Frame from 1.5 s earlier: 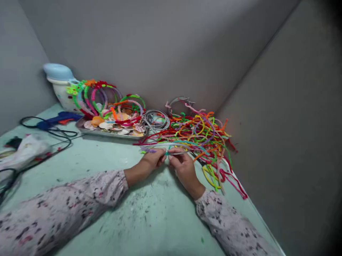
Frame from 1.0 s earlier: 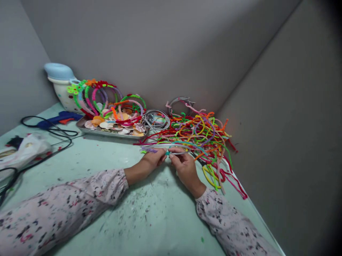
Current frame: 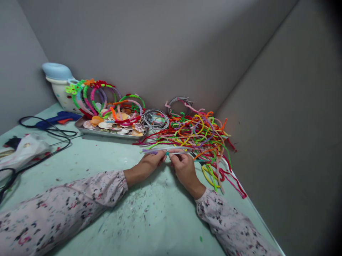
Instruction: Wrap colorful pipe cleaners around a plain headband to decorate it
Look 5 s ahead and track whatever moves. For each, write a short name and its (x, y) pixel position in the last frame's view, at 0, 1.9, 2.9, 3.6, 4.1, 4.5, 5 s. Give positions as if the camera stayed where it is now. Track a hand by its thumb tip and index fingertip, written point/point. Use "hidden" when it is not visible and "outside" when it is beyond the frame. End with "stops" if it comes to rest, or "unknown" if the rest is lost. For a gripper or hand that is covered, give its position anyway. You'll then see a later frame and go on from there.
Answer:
thin gray headband with a purple-wrapped end: (165, 150) (167, 155) (169, 158) (174, 143) (173, 139) (165, 134) (163, 130)
teal pipe cleaner: (169, 153) (168, 154) (169, 158) (172, 159) (172, 162) (178, 161) (179, 159)
right hand: (171, 154)/(169, 153) (172, 155)/(170, 158) (173, 154)/(172, 160) (177, 148)/(175, 156) (173, 148)/(173, 155) (186, 148)/(180, 149) (186, 155)/(179, 154)

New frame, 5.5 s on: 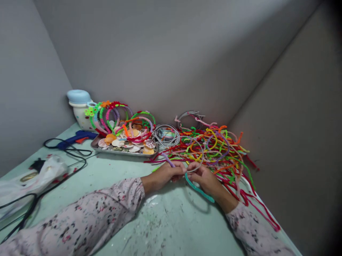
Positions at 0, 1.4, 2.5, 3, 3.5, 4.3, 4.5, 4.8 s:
thin gray headband with a purple-wrapped end: (185, 156) (185, 156) (185, 158) (185, 157) (185, 159) (185, 159) (185, 159) (186, 166)
teal pipe cleaner: (198, 190) (203, 190) (208, 182) (210, 180) (211, 167) (210, 163) (210, 162) (210, 166)
left hand: (187, 169)/(183, 174) (184, 172)/(181, 178) (183, 172)/(181, 177) (182, 172)/(180, 177) (182, 174)/(180, 178) (183, 174)/(181, 179) (183, 172)/(181, 178) (185, 176)/(182, 181)

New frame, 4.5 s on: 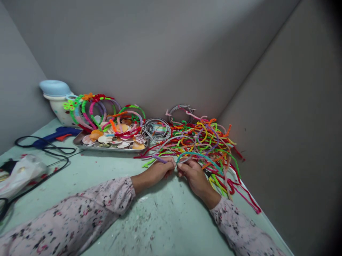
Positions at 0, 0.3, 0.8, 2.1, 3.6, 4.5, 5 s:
thin gray headband with a purple-wrapped end: (175, 153) (176, 160) (175, 154) (175, 160) (174, 149) stops
teal pipe cleaner: (199, 155) (199, 158) (199, 156) (200, 167) (193, 156) (180, 159) (179, 160)
right hand: (179, 164)/(178, 166) (180, 166)/(180, 167) (180, 164)/(179, 163) (179, 165)/(179, 171) (176, 165)/(174, 161) (176, 166)/(176, 151) (175, 166)/(179, 151)

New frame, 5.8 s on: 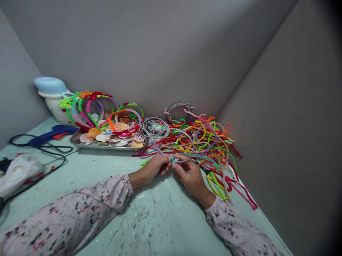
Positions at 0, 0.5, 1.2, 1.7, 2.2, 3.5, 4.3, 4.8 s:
thin gray headband with a purple-wrapped end: (172, 146) (173, 146) (173, 149) (173, 150) (174, 152) (174, 154) stops
teal pipe cleaner: (193, 156) (192, 157) (185, 159) (176, 159) (175, 159) (175, 159) (175, 161) (175, 165)
right hand: (174, 165)/(173, 157) (176, 163)/(174, 158) (176, 162)/(175, 159) (175, 160)/(175, 160) (176, 160)/(175, 160) (176, 159)/(175, 166) (177, 159)/(178, 174) (181, 158)/(180, 167)

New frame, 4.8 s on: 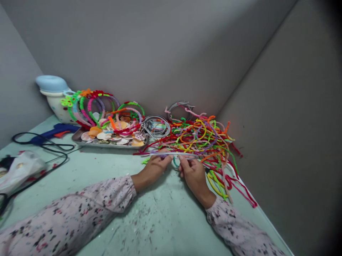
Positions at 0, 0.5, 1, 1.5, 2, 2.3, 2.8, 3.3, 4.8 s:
thin gray headband with a purple-wrapped end: (173, 154) (173, 153) (172, 151) (171, 150) (171, 147) (172, 147) (173, 148) stops
teal pipe cleaner: (175, 164) (175, 167) (176, 169) (176, 172) (174, 171) (174, 171) (177, 173) (192, 161) (195, 161)
right hand: (181, 156)/(180, 165) (181, 158)/(178, 160) (181, 158)/(178, 158) (183, 159)/(180, 157) (176, 165)/(173, 158) (176, 165)/(175, 160) (177, 164)/(175, 160) (176, 163)/(175, 162) (177, 161)/(175, 162)

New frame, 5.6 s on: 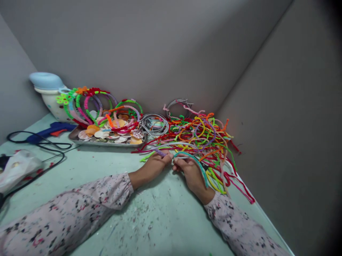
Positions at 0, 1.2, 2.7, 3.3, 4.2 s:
thin gray headband with a purple-wrapped end: (173, 151) (174, 152) (176, 165) (171, 149) (171, 147)
teal pipe cleaner: (196, 161) (196, 160) (192, 156) (185, 152) (183, 151)
left hand: (174, 155)/(171, 164) (174, 156)/(174, 166) (178, 160)/(176, 168) (168, 155)/(164, 161) (170, 153)/(167, 162)

